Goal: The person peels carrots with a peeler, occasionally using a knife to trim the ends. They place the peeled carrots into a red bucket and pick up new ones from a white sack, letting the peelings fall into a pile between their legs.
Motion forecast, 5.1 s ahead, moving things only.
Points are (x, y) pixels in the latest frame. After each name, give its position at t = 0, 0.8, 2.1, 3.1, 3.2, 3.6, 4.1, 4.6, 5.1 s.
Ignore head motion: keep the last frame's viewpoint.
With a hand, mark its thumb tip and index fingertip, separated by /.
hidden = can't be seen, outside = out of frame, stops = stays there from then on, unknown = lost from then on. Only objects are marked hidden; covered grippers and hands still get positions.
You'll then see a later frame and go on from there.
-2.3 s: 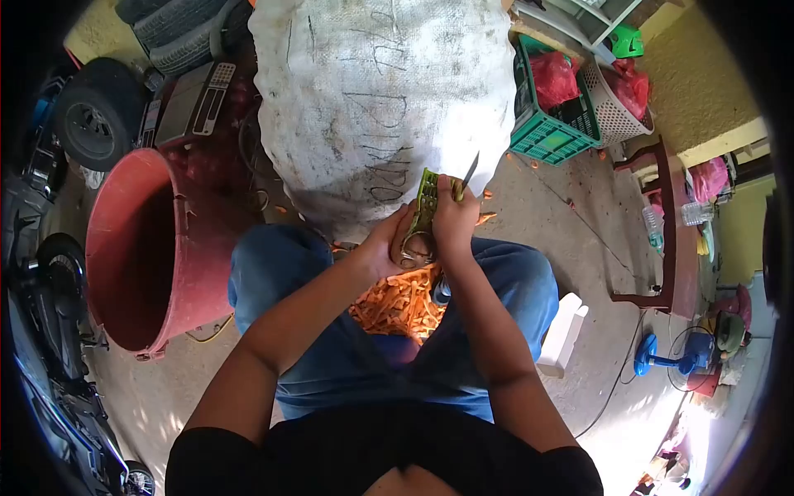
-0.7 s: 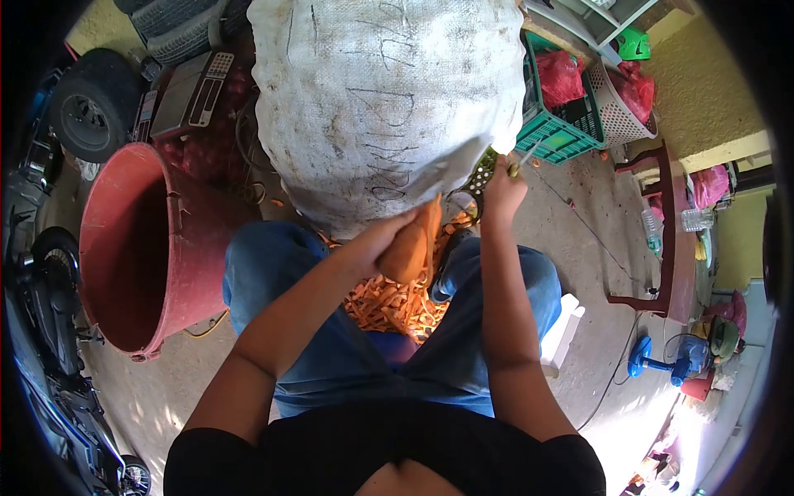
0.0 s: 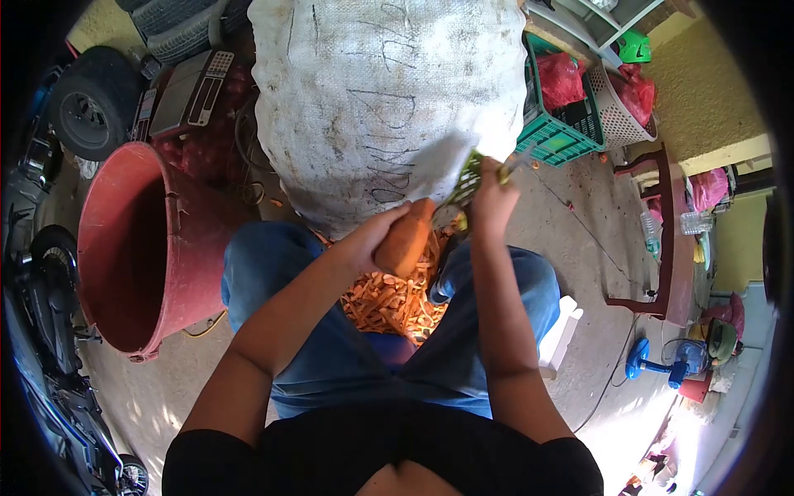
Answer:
orange carrot: (406, 239) (406, 237) (419, 264) (414, 250) (410, 241) (404, 246) (409, 251) (415, 259) (400, 244)
green peeler with grater holes: (463, 187) (448, 192) (467, 182) (480, 180) (467, 184) (412, 218) (453, 188) (458, 190) (409, 218)
small knife: (512, 165) (501, 167) (504, 156) (525, 162) (518, 163) (447, 197) (505, 163) (497, 174) (452, 190)
left hand: (407, 207)/(424, 222) (411, 207)/(432, 222) (424, 226)/(436, 245) (416, 213)/(433, 233) (411, 207)/(434, 226) (405, 199)/(428, 211) (416, 210)/(431, 224) (421, 220)/(439, 237) (400, 201)/(422, 213)
right hand: (489, 161)/(479, 165) (475, 161)/(463, 170) (490, 156)/(485, 165) (506, 155)/(496, 164) (497, 159)/(486, 169) (434, 183)/(434, 184) (479, 159)/(470, 167) (481, 167)/(475, 174) (434, 183)/(431, 189)

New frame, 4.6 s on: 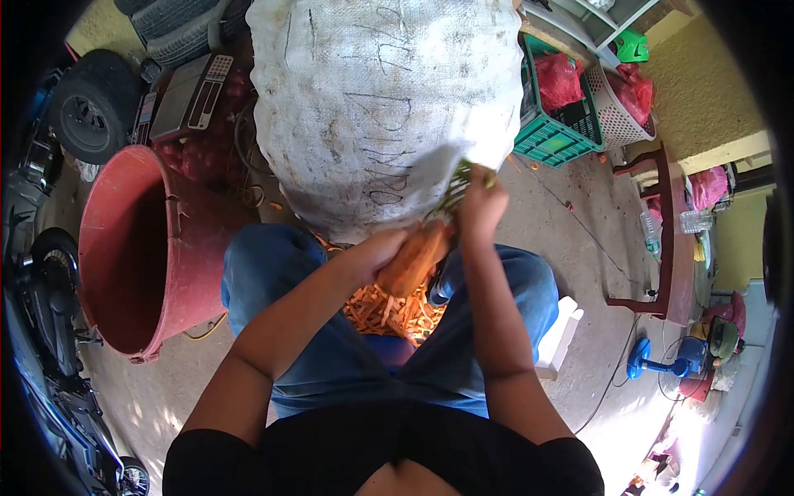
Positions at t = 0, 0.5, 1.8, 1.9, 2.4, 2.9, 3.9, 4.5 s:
orange carrot: (413, 260) (398, 245) (407, 252) (401, 244) (417, 274) (400, 227) (415, 251) (397, 225)
green peeler with grater holes: (455, 191) (406, 219) (482, 186) (469, 192) (464, 191) (438, 247) (419, 287) (429, 255)
small knife: (494, 175) (449, 191) (527, 167) (520, 174) (512, 167) (443, 215) (431, 205) (440, 218)
left hand: (418, 221)/(436, 238) (397, 202)/(419, 215) (406, 218)/(425, 232) (401, 213)/(422, 230) (428, 241)/(441, 266) (402, 248)/(394, 215) (432, 278)/(430, 234) (396, 252)/(400, 211)
right hand: (478, 168)/(472, 175) (430, 184)/(428, 191) (507, 160)/(499, 170) (497, 164)/(487, 173) (490, 166)/(481, 175) (445, 221)/(452, 221) (405, 230)/(398, 227) (428, 217)/(429, 215)

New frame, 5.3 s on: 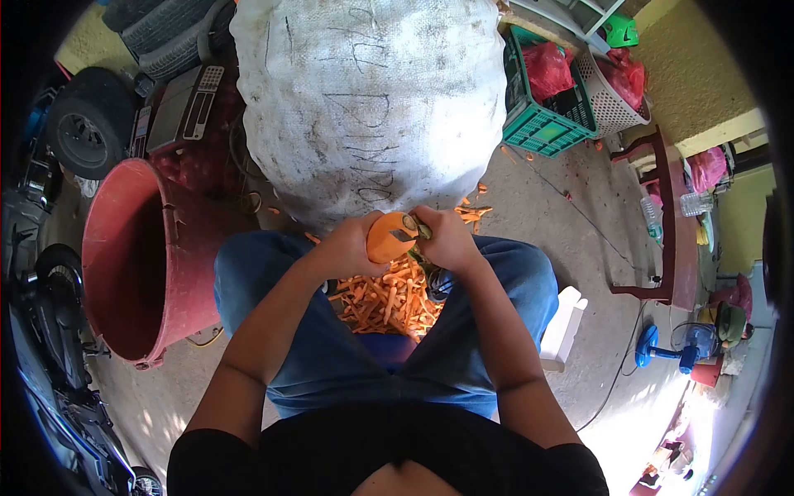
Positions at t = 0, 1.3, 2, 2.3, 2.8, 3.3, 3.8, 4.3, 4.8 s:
orange carrot: (391, 237) (125, 261) hidden hidden hidden hidden hidden hidden hidden
thick orange carrot: hidden hidden hidden hidden hidden hidden hidden (310, 59) (373, 206)
green peeler with grater holes: (428, 264) (409, 264) (413, 272) (413, 271) (414, 262) (413, 262) (412, 258) (412, 255) (462, 218)
small knife: (412, 232) (391, 233) (389, 243) (390, 243) (393, 235) (390, 234) (390, 232) (400, 228) (489, 172)
left hand: (388, 266)/(394, 230) (136, 273)/(120, 269) (141, 139)/(146, 144) outside outside outside outside (263, 68)/(303, 52) (338, 197)/(387, 189)
right hand: (421, 235)/(416, 218) (397, 241)/(406, 236) (405, 249)/(406, 241) (401, 249)/(404, 245) (399, 240)/(403, 235) (396, 240)/(403, 235) (402, 237)/(403, 234) (395, 238)/(396, 235) (468, 178)/(456, 184)

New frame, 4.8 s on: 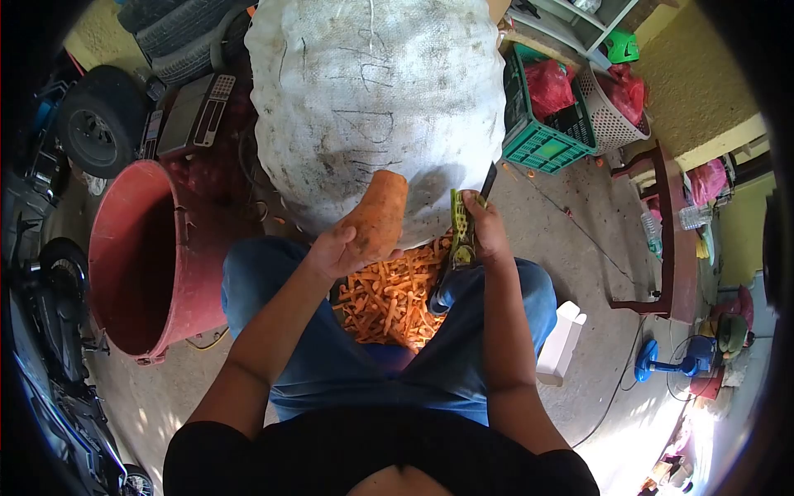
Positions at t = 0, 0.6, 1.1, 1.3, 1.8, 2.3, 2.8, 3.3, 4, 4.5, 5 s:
thick orange carrot: (376, 217) (391, 239) (391, 243) (392, 255) (395, 257) (401, 274) (399, 281) (400, 273) (403, 273) (393, 256) (387, 260)
green peeler with grater holes: (460, 231) (459, 220) (416, 220) (397, 235) (448, 208) (478, 199) (472, 198) (456, 197) (458, 197) (408, 222) (389, 238)
small knife: (486, 187) (492, 186) (462, 189) (436, 200) (497, 183) (520, 180) (512, 178) (491, 182) (494, 182) (446, 196) (421, 222)
left hand: (344, 207)/(390, 202) (377, 209)/(409, 218) (387, 212)/(407, 218) (388, 219)/(410, 224) (397, 222)/(415, 236) (400, 237)/(419, 252) (402, 238)/(417, 258) (401, 236)/(415, 257) (403, 237)/(421, 254) (391, 218)/(418, 230) (388, 219)/(413, 227)
right hand: (467, 193)/(455, 199) (471, 186)/(459, 188) (441, 188)/(432, 196) (412, 199)/(414, 203) (474, 178)/(464, 185) (501, 176)/(493, 185) (491, 176)/(487, 184) (477, 173)/(474, 182) (481, 176)/(478, 181) (430, 191)/(430, 193) (406, 206)/(410, 206)

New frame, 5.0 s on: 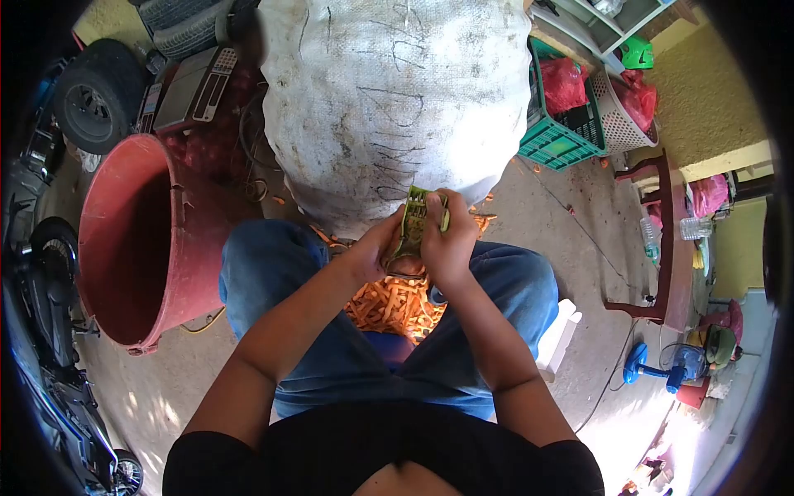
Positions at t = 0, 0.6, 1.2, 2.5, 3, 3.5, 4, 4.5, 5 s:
thick orange carrot: (403, 252) (406, 248) (401, 252) (402, 253) (402, 252) (410, 249) (420, 264) (408, 250) (414, 250)
green peeler with grater holes: (411, 229) (418, 222) (410, 228) (414, 228) (419, 228) (451, 211) (496, 195) (418, 224) (436, 202)
small knife: (445, 215) (457, 202) (446, 212) (451, 212) (458, 212) (506, 189) (547, 179) (461, 194) (476, 178)
left hand: (407, 208)/(432, 218) (409, 203)/(434, 215) (413, 212)/(436, 220) (411, 206)/(435, 217) (414, 210)/(435, 225) (414, 212)/(437, 227) (425, 228)/(443, 245) (407, 212)/(430, 217) (408, 210)/(431, 221)
right hand: (432, 197)/(434, 197) (447, 187)/(447, 188) (437, 197)/(438, 196) (440, 196)/(439, 197) (442, 198)/(445, 197) (481, 181)/(474, 184) (531, 170)/(518, 175) (442, 190)/(440, 195) (462, 170)/(461, 177)

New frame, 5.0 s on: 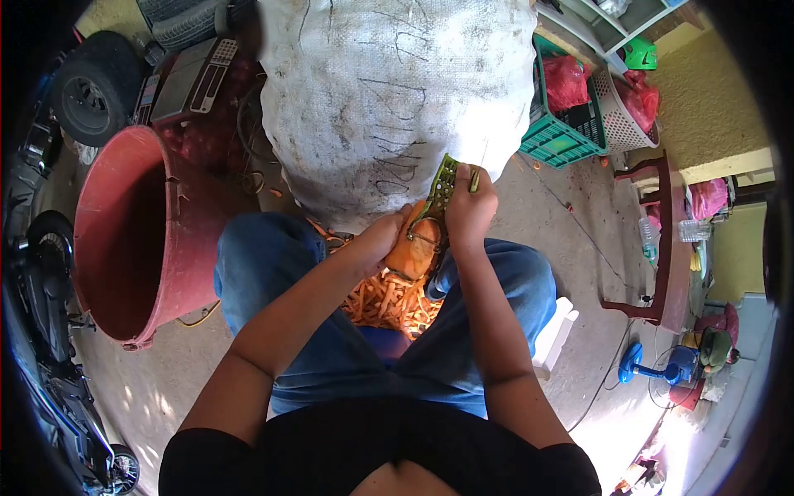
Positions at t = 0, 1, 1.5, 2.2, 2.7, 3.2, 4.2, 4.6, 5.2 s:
green peeler with grater holes: (437, 197) (476, 189) (432, 211) (442, 202) (481, 187) (461, 196) (466, 190) (435, 205) (422, 214)
small knife: (478, 174) (523, 172) (488, 183) (496, 178) (532, 171) (512, 182) (518, 178) (480, 186) (476, 187)
left hand: (408, 204)/(431, 217) (425, 240)/(423, 230) (406, 206)/(427, 222) (403, 205)/(427, 223) (411, 215)/(432, 237) (398, 198)/(420, 213) (402, 209)/(420, 223) (411, 216)/(433, 230) (398, 202)/(421, 213)
right hand: (463, 166)/(462, 173) (503, 168)/(497, 173) (455, 179)/(450, 185) (472, 171)/(462, 178) (508, 165)/(500, 174) (484, 173)/(475, 179) (495, 169)/(482, 174) (464, 174)/(460, 181) (450, 180)/(442, 187)

